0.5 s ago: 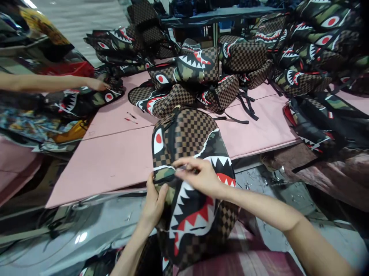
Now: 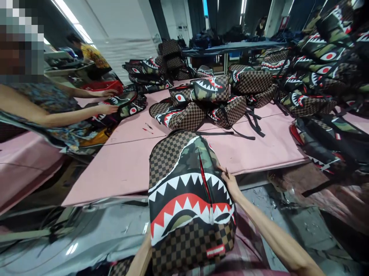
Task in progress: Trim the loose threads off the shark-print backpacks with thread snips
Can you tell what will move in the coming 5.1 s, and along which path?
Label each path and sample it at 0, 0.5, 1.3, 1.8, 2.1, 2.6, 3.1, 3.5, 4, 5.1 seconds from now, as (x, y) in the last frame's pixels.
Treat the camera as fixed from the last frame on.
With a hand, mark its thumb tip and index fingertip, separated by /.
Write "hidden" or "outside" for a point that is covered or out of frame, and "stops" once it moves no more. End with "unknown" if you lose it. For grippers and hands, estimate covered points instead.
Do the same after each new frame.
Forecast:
checkered camo shark-print backpack: (190, 201) (211, 200) (211, 201) (203, 187) (211, 179) (212, 173) (211, 173) (211, 172) (186, 182) (210, 142)
black thread snips: (227, 173) hidden hidden outside outside (256, 273) (257, 233) (262, 226) (213, 193) (247, 157)
right hand: (222, 171)/(218, 167) (228, 194)/(217, 198) (233, 210)/(220, 213) (222, 264)/(223, 262) (244, 259)/(230, 249) (247, 250)/(238, 247) (257, 242)/(256, 227) (257, 231)/(253, 219) (205, 196)/(211, 193) (234, 154)/(233, 155)

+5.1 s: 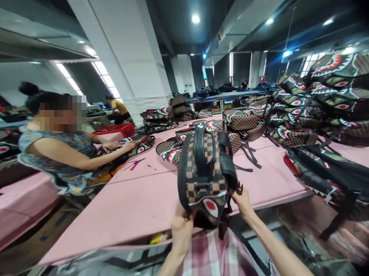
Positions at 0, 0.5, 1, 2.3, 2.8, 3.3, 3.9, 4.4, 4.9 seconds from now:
checkered camo shark-print backpack: (206, 178) (204, 175) (205, 179) (210, 196) (212, 206) (222, 225) (221, 225) (213, 213) (198, 217)
black thread snips: (239, 189) (222, 168) (235, 145) (244, 209) (257, 211) (289, 251) (285, 217) hidden hidden
left hand: (193, 208)/(189, 216) (198, 206)/(198, 203) (199, 217)/(200, 208) (214, 193)/(206, 181) (217, 210)/(215, 197) unknown
right hand: (228, 187)/(227, 189) (217, 168)/(217, 156) (236, 145)/(230, 143) (241, 190)/(236, 197) (258, 196)/(251, 205) (272, 238)/(255, 225) (264, 201)/(253, 199) (207, 185)/(199, 188) (190, 165)/(201, 170)

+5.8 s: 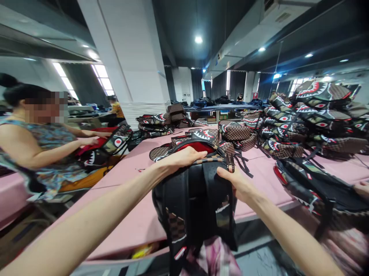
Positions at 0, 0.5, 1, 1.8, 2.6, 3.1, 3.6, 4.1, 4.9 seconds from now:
checkered camo shark-print backpack: (196, 203) (195, 198) (201, 211) (198, 226) (198, 227) (195, 224) (193, 222) stops
black thread snips: (229, 164) (231, 169) (261, 162) (213, 199) (219, 207) (195, 208) (184, 204) (182, 204) (181, 205)
left hand: (209, 153)/(195, 165) (167, 189)/(174, 197) unknown
right hand: (216, 174)/(213, 174) (213, 177)/(211, 167) (238, 172)/(230, 172) (205, 199)/(207, 205) (211, 207)/(216, 217) (196, 208)/(196, 204) (181, 208)/(181, 207) stops

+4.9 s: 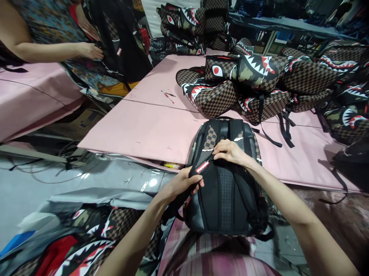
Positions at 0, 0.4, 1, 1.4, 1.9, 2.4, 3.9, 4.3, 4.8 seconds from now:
black thread snips: (214, 155) (215, 155) (215, 156) (213, 157) (213, 158) (213, 161) hidden (226, 166) (234, 164)
left hand: (205, 177)/(202, 185) (206, 176)/(204, 186) (206, 176)/(206, 186) (209, 176)/(208, 187) (209, 178)/(209, 187) (210, 178)/(210, 187) (215, 180)/(215, 183) (219, 180)/(219, 181) (219, 180)/(219, 183)

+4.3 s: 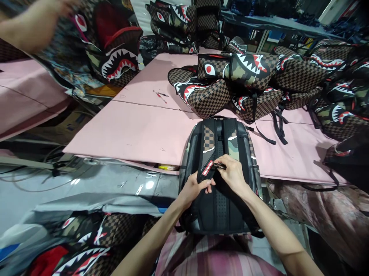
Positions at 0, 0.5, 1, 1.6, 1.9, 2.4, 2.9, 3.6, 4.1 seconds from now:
checkered camo shark-print backpack: (220, 178) (220, 176) (220, 175) (224, 176) (225, 176) (228, 178) (225, 176) (222, 177) (220, 176)
black thread snips: (220, 166) (228, 163) (265, 175) (259, 175) (260, 175) (262, 177) (256, 179) (253, 209) (255, 216)
left hand: (213, 180)/(213, 182) (213, 181)/(213, 183) (204, 176)/(211, 181) (204, 179)/(210, 181) (229, 187)/(225, 178) (246, 185)/(243, 182) (225, 182)/(224, 180) (193, 225)/(193, 205) (192, 228)/(193, 204)
right hand: (218, 167)/(212, 166) (220, 168)/(223, 157) (256, 172)/(251, 171) (247, 180)/(245, 179) (247, 181)/(244, 179) (249, 181)/(246, 180) (244, 182)/(244, 181) (247, 209)/(243, 201) (248, 220)/(245, 208)

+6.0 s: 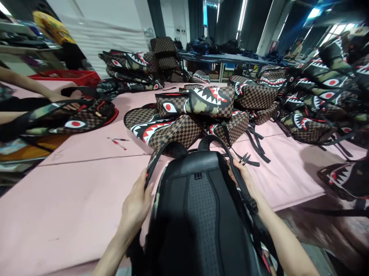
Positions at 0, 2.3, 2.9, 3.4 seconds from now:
checkered camo shark-print backpack: (199, 219) (200, 212) (214, 230) (208, 233)
black thread snips: hidden (243, 150) (244, 149) (235, 174)

